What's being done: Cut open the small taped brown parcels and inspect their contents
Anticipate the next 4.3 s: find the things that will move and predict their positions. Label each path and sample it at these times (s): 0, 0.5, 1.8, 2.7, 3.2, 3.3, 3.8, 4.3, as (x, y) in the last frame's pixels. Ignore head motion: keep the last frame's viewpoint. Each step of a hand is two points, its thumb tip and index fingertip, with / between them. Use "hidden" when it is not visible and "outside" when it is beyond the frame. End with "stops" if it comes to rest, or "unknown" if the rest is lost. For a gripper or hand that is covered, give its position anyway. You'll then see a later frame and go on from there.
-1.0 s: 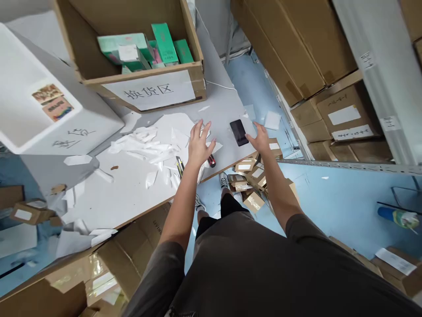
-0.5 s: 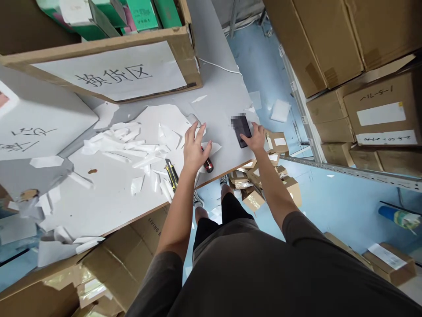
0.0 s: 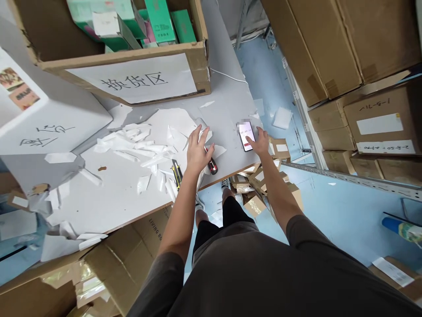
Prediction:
small taped brown parcel: hidden hidden outside outside outside outside outside (77, 240)
left hand: (214, 144)/(209, 127) (172, 160)/(157, 138) outside outside outside outside outside (113, 234)/(78, 228)
right hand: (247, 136)/(256, 128) (237, 139)/(247, 121) outside outside outside outside outside (118, 210)/(86, 209)

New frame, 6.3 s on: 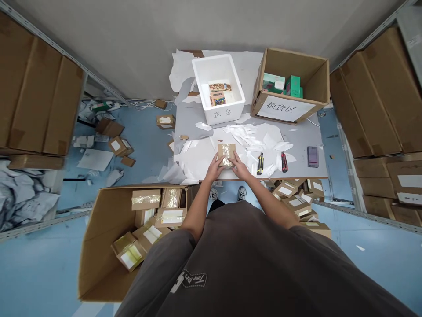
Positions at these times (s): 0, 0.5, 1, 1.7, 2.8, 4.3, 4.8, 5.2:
yellow and black utility knife: (260, 163) (260, 163) (260, 163) (260, 163) (260, 163) (227, 153) (227, 153) (231, 159)
left hand: (224, 167)/(223, 156) (221, 163)/(219, 150) (220, 163)/(220, 154) (221, 170)/(220, 158) (221, 161)/(221, 145) stops
right hand: (233, 168)/(227, 159) (231, 157)/(228, 147) (231, 163)/(226, 155) (231, 171)/(225, 159) (250, 160)/(251, 151) (226, 153)/(228, 152) (227, 161)/(228, 152) (235, 168)/(236, 163)

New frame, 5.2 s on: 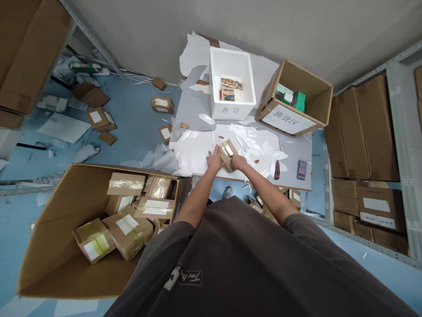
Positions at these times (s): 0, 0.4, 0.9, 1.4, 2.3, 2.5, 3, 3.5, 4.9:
small taped brown parcel: (228, 154) (230, 156) (230, 156) (225, 160) (225, 160) (225, 159) (224, 160) (225, 161) (221, 160)
yellow and black utility knife: (231, 158) (242, 170) (260, 169) (264, 168) (250, 172) (249, 178) (252, 172) (250, 167) (242, 157)
left hand: (228, 163)/(221, 146) (229, 162)/(221, 145) (227, 169)/(236, 163) (229, 172)/(231, 164) (229, 171)/(233, 155) (229, 172)/(233, 155) (231, 164)/(233, 153) (231, 162)/(233, 154) (220, 163)/(215, 154)
right hand: (232, 168)/(234, 163) (244, 177)/(242, 173) (258, 161)/(257, 165) (258, 159)/(257, 165) (241, 167)/(244, 172) (238, 169)/(243, 175) (250, 167)/(247, 174) (244, 167)/(243, 166) (231, 154)/(237, 156)

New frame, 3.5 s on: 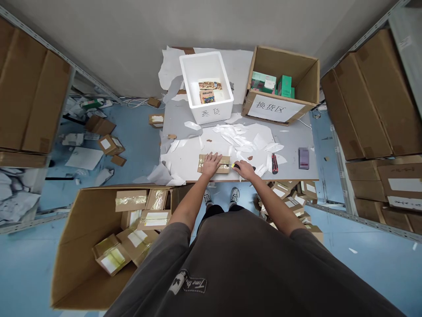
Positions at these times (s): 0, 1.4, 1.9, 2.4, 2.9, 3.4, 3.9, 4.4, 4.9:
small taped brown parcel: (214, 164) (210, 164) (210, 162) (202, 161) stops
yellow and black utility knife: (239, 166) (229, 157) (227, 160) (223, 152) (222, 164) (228, 168) (229, 171) stops
left hand: (221, 164)/(222, 155) (209, 167)/(204, 158) (206, 178)/(215, 172) (210, 171)/(213, 162) (212, 171)/(212, 162) (211, 173)/(212, 160) (212, 174)/(212, 158) (212, 175)/(212, 158) (211, 175)/(212, 162)
right hand: (234, 167)/(235, 166) (219, 156)/(226, 157) (217, 163)/(225, 161) (216, 151)/(222, 152) (222, 166)/(224, 168) (218, 168)/(225, 170) stops

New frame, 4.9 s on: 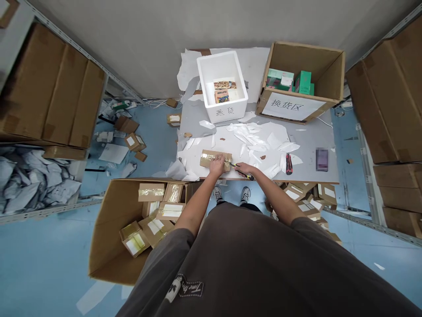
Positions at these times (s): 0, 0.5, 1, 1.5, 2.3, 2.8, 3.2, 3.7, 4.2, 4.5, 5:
yellow and black utility knife: (239, 171) (241, 174) (241, 166) (239, 163) (241, 160) (240, 162) (239, 163) (237, 164) (236, 162) (235, 160) (219, 151)
left hand: (223, 172)/(225, 159) (226, 170)/(225, 160) (224, 163)/(223, 151) (225, 161)/(224, 153) (224, 162)/(224, 154) (221, 167)/(219, 155) (227, 175)/(216, 162) (217, 169)/(217, 166) (219, 166)/(214, 163) (221, 165)/(214, 149) (223, 163)/(214, 149)
right hand: (230, 168)/(236, 169) (231, 172)/(237, 173) (238, 164)/(238, 166) (236, 165)/(237, 163) (238, 162)/(238, 159) unknown

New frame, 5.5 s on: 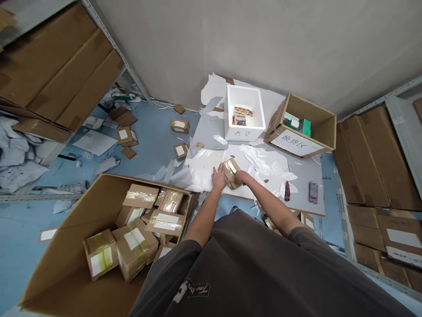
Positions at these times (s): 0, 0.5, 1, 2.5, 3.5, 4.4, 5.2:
yellow and black utility knife: (234, 175) (247, 185) (256, 179) (255, 182) (255, 176) (249, 176) hidden
left hand: (233, 179)/(225, 164) (233, 178)/(227, 165) (233, 183)/(238, 177) (240, 182)/(240, 166) (241, 172)/(240, 164) stops
right hand: (230, 177)/(235, 173) (243, 187)/(246, 185) (253, 172)/(255, 175) (249, 178)/(252, 182) (251, 177)/(251, 176) (249, 178)/(249, 176) unknown

